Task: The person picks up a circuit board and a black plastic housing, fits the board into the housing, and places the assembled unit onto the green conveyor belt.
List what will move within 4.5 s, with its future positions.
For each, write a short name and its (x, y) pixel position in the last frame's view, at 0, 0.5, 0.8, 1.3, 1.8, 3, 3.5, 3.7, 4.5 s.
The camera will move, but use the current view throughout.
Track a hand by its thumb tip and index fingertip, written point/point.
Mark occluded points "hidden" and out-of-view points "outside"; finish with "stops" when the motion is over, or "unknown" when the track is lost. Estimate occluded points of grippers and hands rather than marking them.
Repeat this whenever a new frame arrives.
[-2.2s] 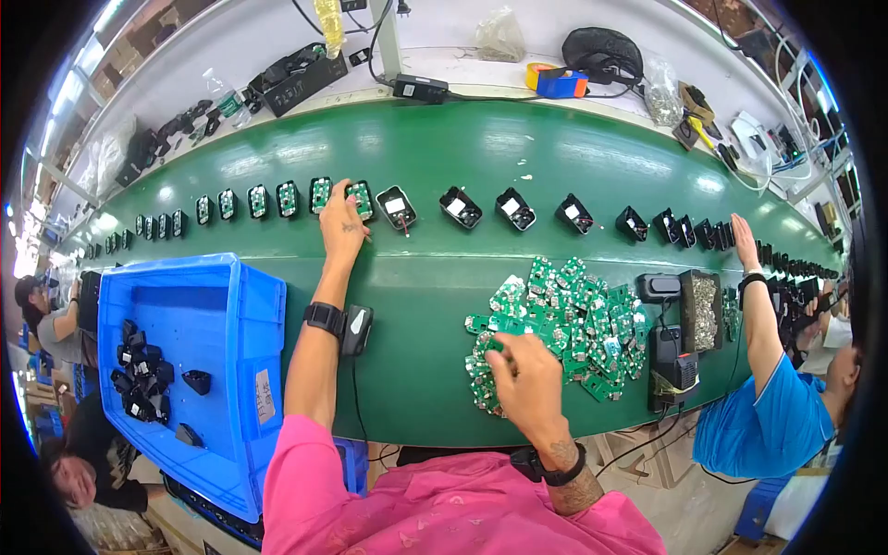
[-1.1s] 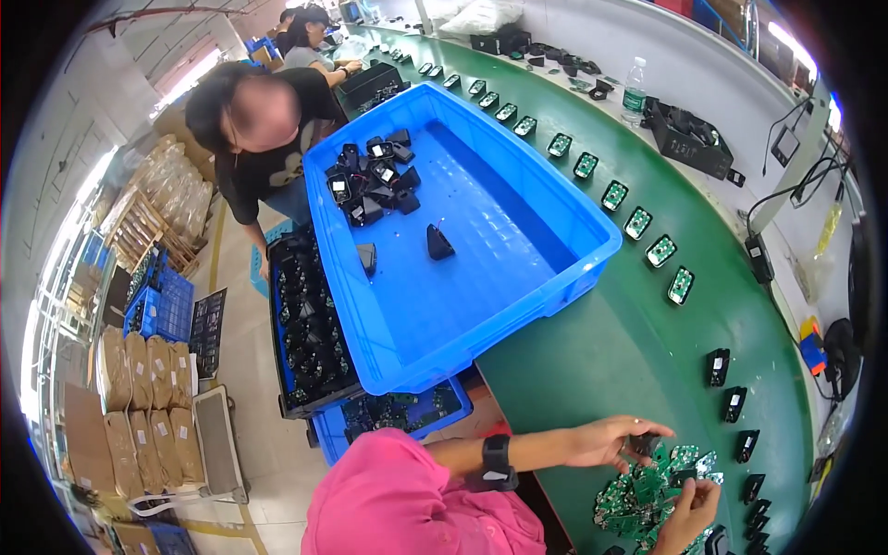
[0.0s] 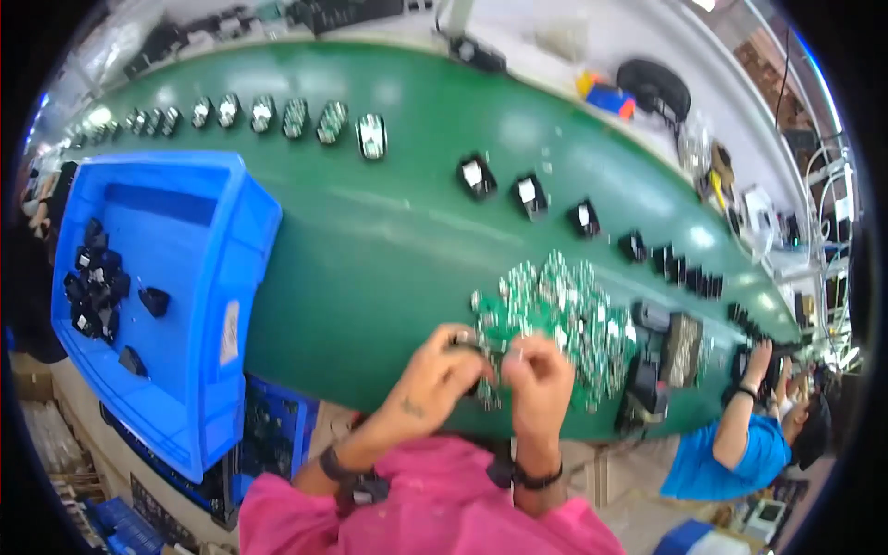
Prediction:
black plastic housing: (468, 347) (456, 350) (462, 351) (463, 346) (470, 345) (472, 361) (461, 350) (467, 350) (441, 340)
green circuit board: (495, 354) (472, 351) (458, 369) (470, 359) (474, 354) (479, 373) (476, 364) (471, 360) (463, 346)
left hand: (473, 380)/(480, 389) (462, 359)/(468, 361) (479, 397)/(463, 322) (455, 360)/(462, 320) (462, 366)/(467, 319) (453, 397)/(481, 350) (459, 382)/(473, 336) (459, 378)/(464, 330) (449, 365)/(459, 323)
right hand: (503, 367)/(513, 363) (489, 371)/(495, 363) (489, 380)/(487, 374) (506, 365)/(498, 350) (481, 370)/(477, 366) (479, 397)/(482, 397) (478, 376)/(478, 374) (477, 373)/(478, 373) (475, 355)/(470, 360)

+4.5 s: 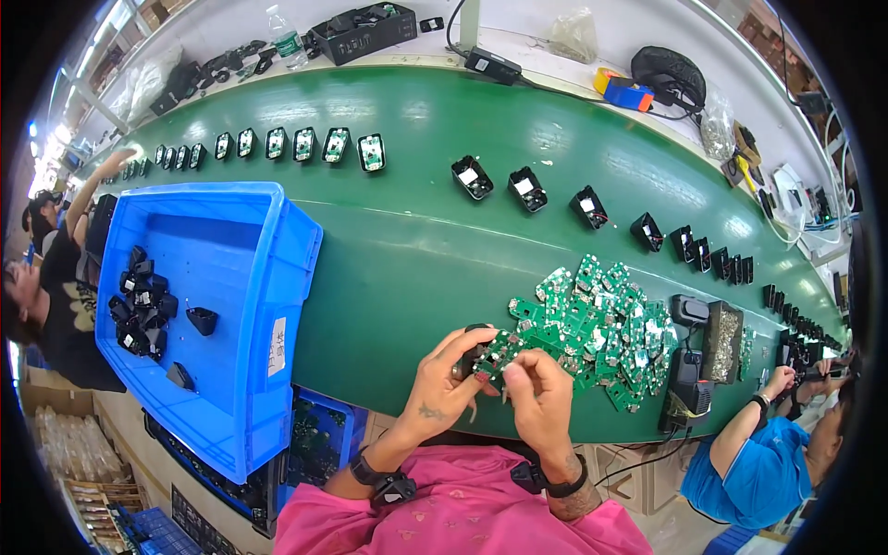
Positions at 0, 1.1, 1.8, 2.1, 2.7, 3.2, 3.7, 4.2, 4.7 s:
black plastic housing: (476, 350) (483, 344) (493, 344) (480, 337) (416, 193) (427, 160) stops
green circuit board: (497, 355) (483, 348) (492, 345) (480, 339) (416, 191) (426, 159) stops
black plastic housing: (472, 178) (472, 178) (472, 178) (472, 178) (472, 178) (481, 170) (512, 243) (514, 352) (508, 344)
green circuit board: hidden hidden hidden hidden hidden hidden (571, 303) (551, 341) (540, 354)
left hand: (485, 375)/(494, 332) (474, 362)/(480, 327) (479, 359)/(481, 327) (470, 347)/(472, 316) (398, 195)/(399, 175) (458, 191)/(424, 145) (477, 271)/(471, 230) (483, 333)/(502, 333) (492, 337)/(498, 341)
right hand: (511, 363)/(507, 369) (504, 362)/(511, 361) (496, 349)/(498, 317) (487, 343)/(489, 313) (508, 346)/(521, 312) (548, 318)/(569, 303) (562, 319)/(574, 294) (545, 353)/(565, 329) (541, 367)/(553, 336)

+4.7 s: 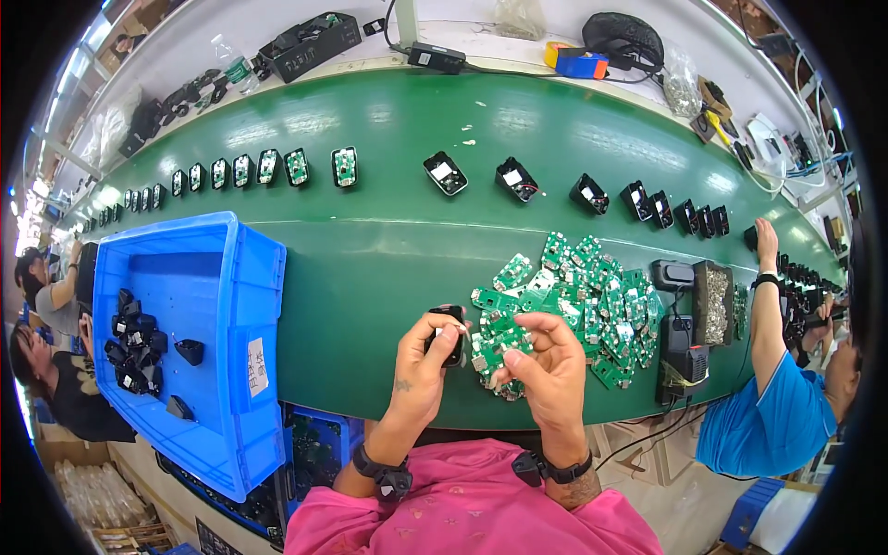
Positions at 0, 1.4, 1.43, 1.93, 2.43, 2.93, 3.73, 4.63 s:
black plastic housing: (447, 336) (476, 338) (476, 338) (491, 341) (495, 341) (488, 334) (487, 334) (481, 341)
green circuit board: (505, 341) (475, 341) (474, 341) (480, 350) (483, 353) (484, 345) (482, 352) (476, 359)
left hand: (455, 330)/(462, 332) (467, 354)/(461, 308) (467, 355)/(461, 308) (477, 360)/(473, 313) (479, 363)/(474, 314) (473, 355)/(462, 307) (467, 362)/(470, 312) (466, 370)/(462, 316)
right hand: (507, 354)/(517, 320) (490, 348)/(498, 329) (492, 348)/(498, 330) (488, 357)/(488, 350) (489, 359)/(481, 351) (499, 356)/(498, 352) (495, 364)/(498, 365) (493, 369)/(492, 371)

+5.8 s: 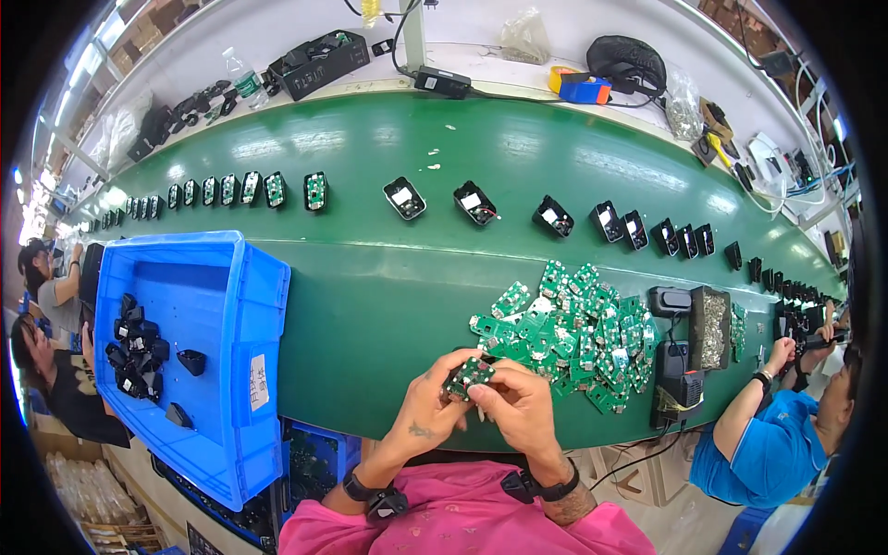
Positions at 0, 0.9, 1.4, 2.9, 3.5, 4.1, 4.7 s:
black plastic housing: (469, 376) (481, 364) (467, 362) (466, 340) (468, 347) (458, 330) (349, 212)
green circuit board: (469, 376) (481, 371) (466, 363) (464, 342) (464, 347) (452, 325) (349, 210)
left hand: (472, 400)/(475, 359) (464, 379)/(471, 340) (457, 357)/(452, 336) (455, 334)/(477, 321) (455, 339)/(468, 298) (444, 324)/(468, 309) (337, 210)/(341, 193)
right hand: (477, 384)/(475, 386) (489, 372)/(496, 384) (472, 371)/(488, 390) (482, 335)/(472, 324) (470, 369)/(471, 310) (462, 376)/(466, 307) (487, 412)/(484, 371)

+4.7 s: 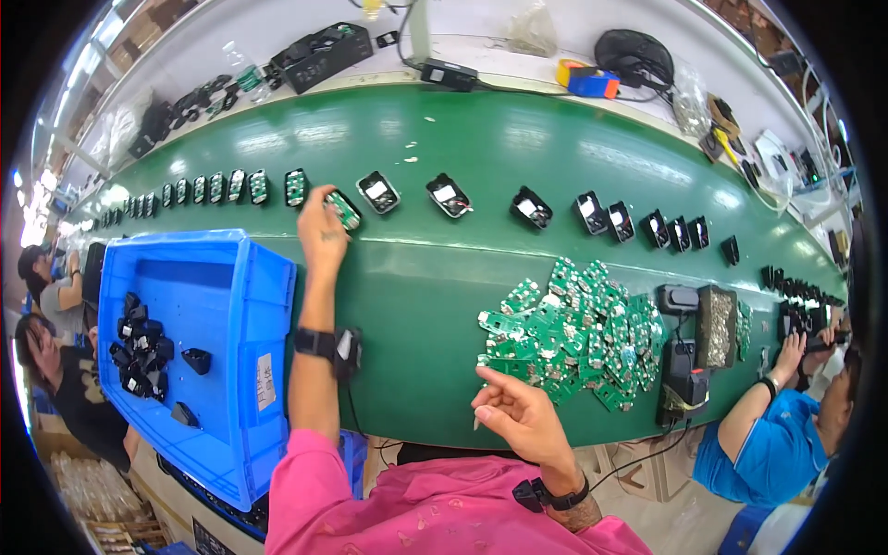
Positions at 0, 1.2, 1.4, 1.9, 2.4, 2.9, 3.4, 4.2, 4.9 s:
black plastic housing: (341, 210) (307, 191) stops
green circuit board: (341, 208) (307, 190) stops
black plastic housing: (377, 193) (396, 309) (412, 341) (419, 344) (447, 359) (461, 361) (467, 360) (461, 360) (459, 367)
green circuit board: hidden (523, 326) (524, 335) (483, 345) (471, 349) (466, 351) (470, 357) (471, 370) (472, 379)
left hand: (330, 208)/(334, 191) (382, 289)/(414, 280) (436, 335)/(438, 334) (451, 347)/(445, 344) (493, 368)/(451, 319) (488, 387)/(473, 316) (468, 369)/(468, 324) (464, 385)/(470, 341) (465, 396)/(481, 349)
right hand: (481, 412)/(478, 370) (531, 303)/(535, 302) (536, 313)/(535, 314) (485, 369)/(492, 349) (494, 368)/(494, 353) (494, 375)/(484, 355) (503, 364)/(495, 349) (481, 389)/(482, 385) (488, 396)/(485, 394)

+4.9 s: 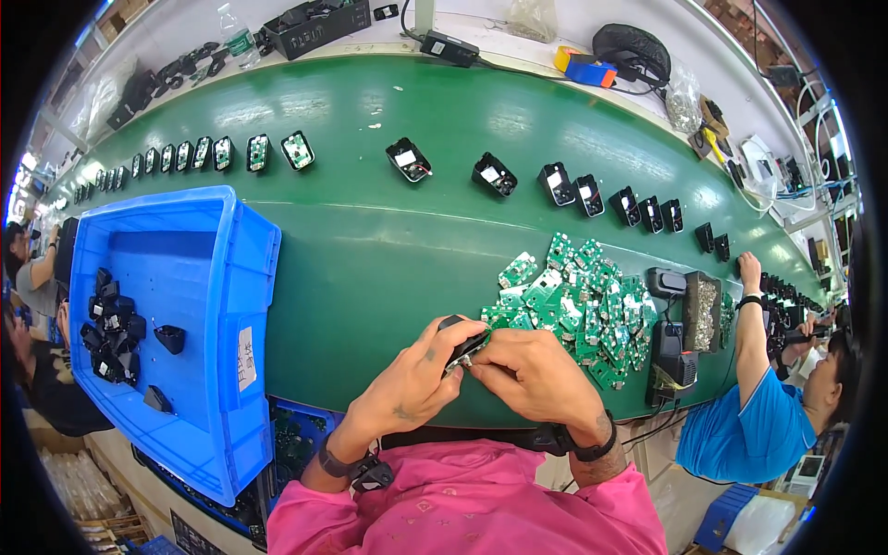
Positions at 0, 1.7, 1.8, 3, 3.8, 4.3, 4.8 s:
black plastic housing: (465, 340) (461, 330) (457, 329) (488, 337) (495, 339) (496, 343) (502, 336)
green circuit board: (468, 354) (466, 342) (464, 342) (509, 343) (497, 353) (496, 344) (500, 337)
left hand: (458, 372)/(478, 322) (463, 357)/(466, 309) (463, 359)/(460, 311) (482, 365)/(489, 311) (473, 357)/(480, 315) (484, 348)/(484, 308) (487, 346)/(498, 300)
right hand: (484, 372)/(480, 369) (484, 352)/(487, 348) (487, 347)/(491, 345) (518, 341)/(515, 358) (506, 348)/(510, 362) (504, 346)/(510, 321) (507, 338)/(509, 308)

